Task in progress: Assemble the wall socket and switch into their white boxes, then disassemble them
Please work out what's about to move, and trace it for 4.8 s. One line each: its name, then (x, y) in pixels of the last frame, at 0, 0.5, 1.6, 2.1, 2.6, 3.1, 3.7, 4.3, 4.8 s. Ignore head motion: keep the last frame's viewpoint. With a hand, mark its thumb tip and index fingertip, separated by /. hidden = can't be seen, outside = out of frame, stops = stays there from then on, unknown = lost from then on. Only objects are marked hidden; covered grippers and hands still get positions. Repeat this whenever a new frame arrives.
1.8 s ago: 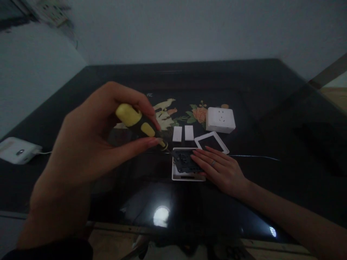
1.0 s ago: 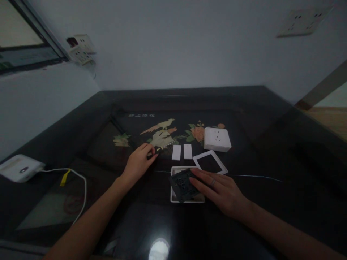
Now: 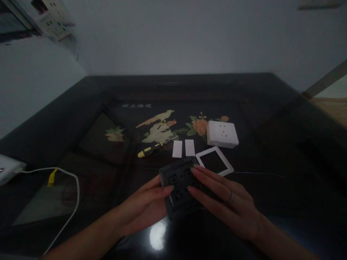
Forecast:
dark gray switch module: (182, 187) (179, 186) (179, 194) (180, 194) (177, 182) (189, 195) (197, 197) (201, 202) (205, 202)
left hand: (174, 189)/(184, 172) (176, 188)/(182, 167) (181, 216)/(188, 170) (182, 215)/(186, 167) (180, 197)/(173, 158) (183, 211)/(177, 165) (184, 212)/(184, 169) (180, 217)/(191, 193) (178, 210)/(185, 209)
right hand: (205, 199)/(189, 190) (203, 191)/(195, 176) (201, 194)/(196, 193) (203, 200)/(200, 201) (203, 174)/(194, 170) (205, 220)/(182, 184) (194, 222)/(188, 197) (195, 240)/(183, 195) (193, 233)/(183, 200)

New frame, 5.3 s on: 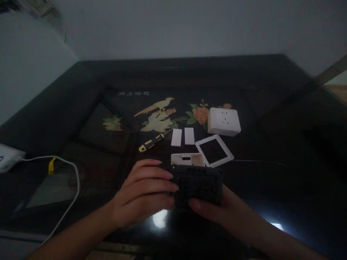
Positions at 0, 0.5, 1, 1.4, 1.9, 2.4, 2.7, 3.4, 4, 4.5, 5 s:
dark gray switch module: (197, 187) (199, 169) (205, 164) (182, 177) (152, 130) (154, 132) (153, 133) (161, 145) (155, 145) (158, 149) (163, 151)
white switch rocker: (189, 136) (189, 136) (189, 136) (189, 136) (189, 136) (190, 136) (190, 136) (179, 140) (177, 140) (170, 147) (175, 151)
left hand: (169, 199)/(171, 201) (158, 149)/(161, 150) (158, 148)/(163, 139) (183, 196)/(177, 151) (148, 146)/(145, 125) (154, 143)/(145, 122) (154, 140)/(150, 129) (169, 164)/(162, 137) (167, 161)/(153, 132) (172, 170)/(155, 134) (169, 174)/(159, 133)
right hand: (186, 203)/(179, 179) (191, 190)/(190, 174) (198, 177)/(195, 163) (181, 187)/(177, 178) (159, 133)/(160, 133) (168, 132)/(166, 129) (190, 145)/(181, 131) (177, 152)/(169, 126) (180, 156)/(174, 126) (172, 164)/(162, 132) (169, 167)/(165, 146)

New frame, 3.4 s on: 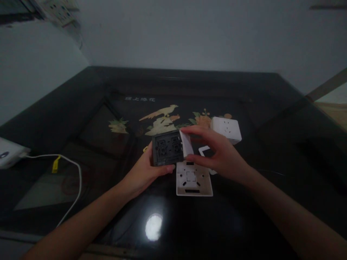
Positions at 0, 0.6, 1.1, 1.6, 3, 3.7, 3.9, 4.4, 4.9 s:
dark gray switch module: (169, 148) (165, 148) (167, 152) (172, 154) (173, 160) (166, 152) (164, 150) (173, 149) (215, 138)
white switch rocker: (187, 144) (184, 144) (178, 150) (183, 154) (182, 162) (175, 151) (173, 148) (181, 147) (221, 137)
left hand: (176, 167)/(169, 141) (176, 163)/(162, 135) (180, 171)/(165, 137) (178, 176)/(168, 137) (181, 170)/(174, 144) (176, 163)/(163, 135) (174, 161)/(160, 132) (178, 165)/(169, 132) (176, 142)/(180, 131)
right hand: (186, 155)/(179, 130) (188, 159)/(184, 131) (180, 166)/(174, 136) (178, 168)/(175, 149) (176, 161)/(175, 141) (185, 144)/(190, 144) (194, 141)/(200, 147) (182, 148)/(177, 141) (219, 129)/(216, 130)

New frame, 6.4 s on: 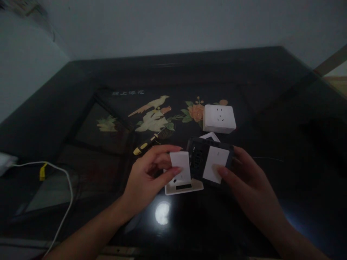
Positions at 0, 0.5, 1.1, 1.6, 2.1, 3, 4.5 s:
dark gray switch module: (209, 161) (198, 170) (198, 171) (197, 172) (197, 173) (195, 175) (155, 141)
white switch rocker: (216, 164) (206, 175) (206, 178) (205, 178) (205, 179) (203, 182) (159, 137)
white switch rocker: (181, 166) (188, 174) (187, 174) (187, 175) (187, 176) (184, 177) (147, 143)
left hand: (181, 168)/(178, 151) (187, 177)/(190, 162) (186, 171)/(188, 159) (185, 175)/(192, 169) (190, 180)/(190, 163) (193, 180)/(174, 154) (168, 157)/(156, 121)
right hand: (215, 165)/(217, 150) (205, 178)/(209, 160) (205, 181)/(208, 161) (203, 180)/(206, 163) (204, 182)/(205, 164) (202, 188)/(205, 167) (212, 169)/(203, 159)

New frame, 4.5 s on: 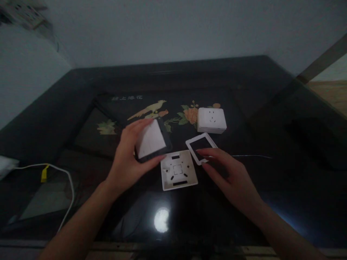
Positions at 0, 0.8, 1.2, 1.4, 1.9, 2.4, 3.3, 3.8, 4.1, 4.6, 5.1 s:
yellow and black screwdriver: (147, 142) (147, 142) (147, 142) (144, 139) (138, 140) (197, 146) (215, 154) (223, 158) stops
dark gray switch module: (153, 140) (127, 140) (121, 136) (121, 136) (121, 136) (123, 137) (123, 137) (123, 140) (118, 140) (118, 141) hidden
white switch rocker: (157, 136) (128, 134) (121, 129) (121, 129) (121, 129) (124, 133) hidden hidden hidden hidden hidden
white switch rocker: (145, 142) (122, 138) (114, 135) (114, 135) (114, 135) (121, 138) hidden hidden hidden hidden hidden
white square cover frame: (202, 148) (202, 148) (195, 147) (190, 147) (177, 140) (176, 140) (176, 140) (172, 134) (162, 124) stops
open white mounting box: (178, 170) (179, 171) (176, 171) (171, 171) (158, 166) (158, 165) (158, 165) (148, 148) (138, 133) (138, 136) (135, 137)
left hand: (164, 154)/(154, 121) (133, 138)/(130, 127) (145, 145)/(144, 142) (142, 144)/(141, 142) (135, 143)/(140, 138) (129, 136)/(128, 126) (109, 125)/(120, 126) (124, 134)/(120, 128) (119, 135)/(116, 131) (115, 136)/(117, 132) (135, 139)/(137, 131)
right hand: (204, 164)/(196, 155) (186, 186)/(179, 158) (185, 183)/(174, 165) (181, 183)/(170, 165) (163, 170)/(163, 144) (193, 147)/(188, 146) (183, 172)/(177, 147) (152, 162)/(152, 144) (138, 143)/(142, 130) (143, 149)/(141, 133) (158, 148)/(156, 132)

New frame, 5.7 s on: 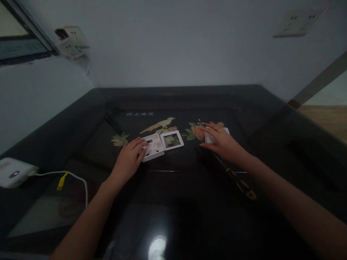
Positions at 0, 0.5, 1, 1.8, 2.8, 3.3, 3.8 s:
white square cover frame: (172, 140) (172, 140) (172, 140) (172, 140) (165, 144) stops
open white mounting box: (151, 147) (150, 147) (136, 125) (140, 127) stops
white boxed wall socket: (217, 136) (216, 138) (211, 140) (197, 162) (198, 163) (198, 162) (196, 174)
left hand: (146, 150)/(149, 146) (149, 157)/(150, 152) (139, 133)/(134, 127) (140, 134)/(138, 127) (163, 159)/(165, 151) (195, 182)/(189, 145) (194, 172)/(189, 151)
right hand: (200, 144)/(199, 129) (213, 147)/(212, 130) (207, 150)/(205, 130) (197, 179)/(186, 153) (204, 180)/(189, 151) (218, 177)/(212, 152) (218, 182)/(212, 164)

